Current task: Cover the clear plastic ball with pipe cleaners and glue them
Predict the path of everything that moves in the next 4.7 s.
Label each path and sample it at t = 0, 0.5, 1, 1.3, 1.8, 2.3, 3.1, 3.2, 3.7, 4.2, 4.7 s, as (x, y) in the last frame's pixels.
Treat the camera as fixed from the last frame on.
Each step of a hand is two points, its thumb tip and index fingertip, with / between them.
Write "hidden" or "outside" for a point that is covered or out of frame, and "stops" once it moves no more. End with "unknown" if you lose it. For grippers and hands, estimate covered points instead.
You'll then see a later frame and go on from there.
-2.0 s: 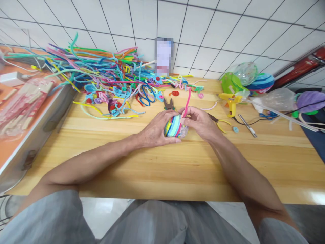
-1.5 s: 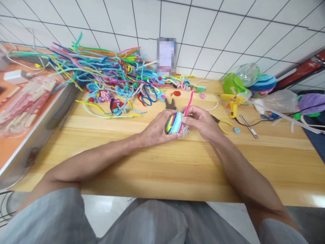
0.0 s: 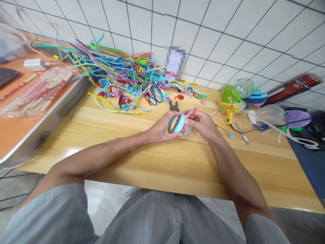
bright pink pipe cleaner: (189, 116) (190, 117) (188, 120) (189, 120) (188, 121) (185, 123) (184, 129) (184, 129) (182, 129) stops
left hand: (183, 136)/(181, 115) (184, 136)/(183, 116) (183, 136)/(183, 116) (183, 137)/(183, 116) (182, 138)/(184, 117) (181, 137)/(181, 117) (180, 141)/(182, 119) (180, 141)/(182, 119) (180, 138)/(185, 122) stops
right hand: (183, 121)/(185, 119) (185, 119)/(188, 118) (185, 121)/(190, 121) (186, 121)/(190, 121) (185, 122)/(188, 121) (182, 126)/(185, 119) stops

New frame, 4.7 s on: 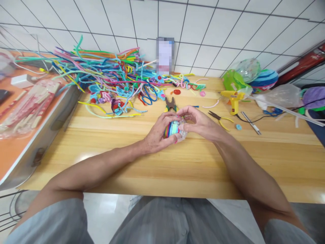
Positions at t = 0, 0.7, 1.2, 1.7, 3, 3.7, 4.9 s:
clear plastic ball with colorful stripes: (175, 129) (175, 130) (176, 129) (175, 128) (177, 124) stops
bright pink pipe cleaner: (179, 130) (179, 130) (179, 129) (178, 129) (178, 126) stops
yellow hot glue gun: (233, 96) (233, 96) (233, 96) (233, 96) hidden (212, 117) (207, 121)
left hand: (177, 136)/(181, 120) (178, 134)/(181, 121) (178, 132)/(181, 121) (178, 131)/(180, 120) (180, 128)/(179, 115) stops

